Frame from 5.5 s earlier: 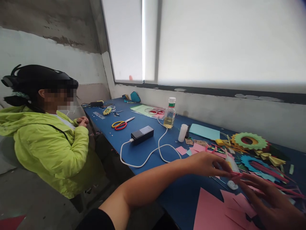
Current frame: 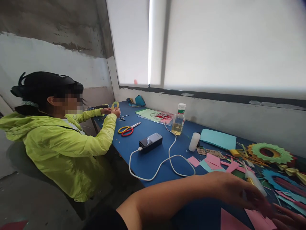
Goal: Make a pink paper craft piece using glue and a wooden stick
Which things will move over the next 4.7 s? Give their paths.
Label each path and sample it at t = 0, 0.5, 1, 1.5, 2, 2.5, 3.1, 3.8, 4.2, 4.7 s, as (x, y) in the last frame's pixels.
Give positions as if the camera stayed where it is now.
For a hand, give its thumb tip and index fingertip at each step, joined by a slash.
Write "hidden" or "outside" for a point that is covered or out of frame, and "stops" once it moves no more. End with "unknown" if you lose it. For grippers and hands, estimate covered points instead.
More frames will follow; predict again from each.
small folded pink paper piece: (266, 208) (253, 194) (216, 161) (216, 159) (215, 158) (218, 158) stops
left hand: (253, 208)/(264, 202) (247, 193)/(251, 189) (216, 166)/(213, 161) (216, 164)/(213, 159) (211, 161)/(209, 156) (228, 167)/(226, 160) (244, 196)/(239, 190) (239, 180)/(233, 175) (224, 184)/(217, 180) (223, 188)/(215, 184)

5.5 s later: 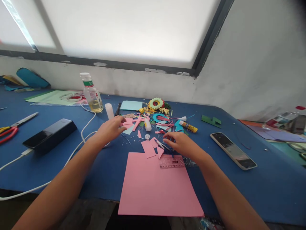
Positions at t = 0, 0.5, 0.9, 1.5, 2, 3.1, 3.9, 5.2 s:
small white glue bottle with yellow label: (147, 124) (147, 124) (147, 124) (147, 124) (147, 124) (147, 124) (152, 123) (146, 145)
left hand: (128, 128)/(126, 126) (136, 168)/(138, 160) (134, 161)/(134, 157) (137, 147)/(140, 144) (150, 140)/(151, 141) (150, 149)/(151, 143) (154, 124)/(151, 122) (150, 146)/(146, 146)
right hand: (164, 139)/(163, 140) (149, 165)/(145, 154) (158, 147)/(154, 140) (161, 148)/(160, 147) (151, 143)/(147, 144) (154, 141)/(153, 137) (162, 130)/(162, 128) (160, 144)/(157, 146)

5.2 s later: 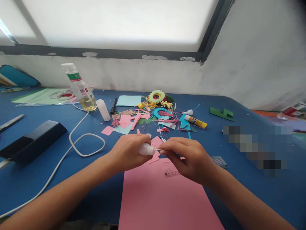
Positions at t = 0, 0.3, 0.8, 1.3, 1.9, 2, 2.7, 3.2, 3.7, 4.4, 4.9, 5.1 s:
small white glue bottle with yellow label: (145, 149) (147, 150) (148, 153) (149, 154) (149, 154) (148, 154) (147, 150) (146, 149) (146, 149) (141, 143) (139, 139) (139, 139)
flat wooden stick: (158, 149) (157, 147) hidden hidden (158, 149) (160, 149) (165, 142) (158, 149) (158, 152) (166, 140) (176, 133) (176, 133)
left hand: (151, 151)/(146, 151) (156, 154)/(149, 157) (157, 158)/(151, 160) (157, 160)/(152, 161) (159, 161)/(154, 162) (159, 161)/(153, 162) (158, 155)/(149, 156) (156, 155)/(148, 156) (150, 152)/(145, 150) (146, 144)/(142, 143) (145, 141)/(141, 140) (145, 140)/(141, 139)
right hand: (163, 151)/(159, 153) (165, 149)/(160, 149) (161, 152)/(156, 152) (161, 151)/(158, 153) (168, 151)/(164, 158) (169, 150)/(166, 156) (208, 121)/(204, 129) (166, 150)/(159, 152) (171, 153)/(158, 159) (180, 138)/(175, 137) (193, 127)/(187, 127) (194, 126)/(188, 126)

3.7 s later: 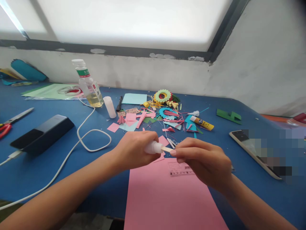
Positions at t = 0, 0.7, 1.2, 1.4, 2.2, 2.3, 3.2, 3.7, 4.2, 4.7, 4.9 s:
small white glue bottle with yellow label: (153, 148) (149, 141) (147, 137) (147, 137) (147, 138) (147, 139) (148, 142) (148, 141) (153, 154) (153, 150) (152, 147)
flat wooden stick: (168, 150) (176, 139) (187, 133) (187, 133) (187, 134) (185, 134) (183, 142) (184, 138) (186, 142) (190, 138) (192, 137)
left hand: (158, 150)/(152, 148) (153, 142)/(150, 141) (153, 139)/(149, 138) (152, 138)/(149, 137) (154, 139)/(149, 138) (154, 139)/(149, 139) (152, 144)/(148, 143) (151, 143)/(148, 142) (157, 154)/(153, 155) (157, 150)/(152, 153) (158, 148)/(151, 152)
right hand: (181, 153)/(170, 158) (191, 138)/(187, 136) (206, 127)/(200, 127) (207, 126)/(200, 126) (204, 129)/(196, 129) (201, 131)/(194, 130) (199, 139)/(192, 141) (197, 133)/(189, 137) (194, 133)/(190, 137) (200, 131)/(197, 134) (202, 131)/(197, 134)

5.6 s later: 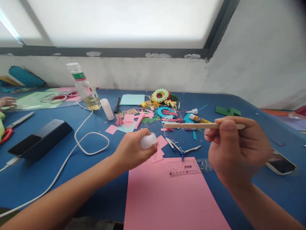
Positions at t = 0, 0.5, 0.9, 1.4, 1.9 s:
small white glue bottle with yellow label: (148, 141) (150, 134) stops
flat wooden stick: (204, 126) (205, 126) (201, 128) (197, 126) (191, 133)
left hand: (157, 143)/(150, 145) (154, 139)/(154, 131) (154, 140)/(154, 132) (153, 139)/(154, 132) (152, 139)/(153, 131)
right hand: (224, 120)/(216, 123) (226, 122)/(217, 123) (216, 123)/(210, 123) (213, 121)/(205, 125) (201, 117)/(194, 126)

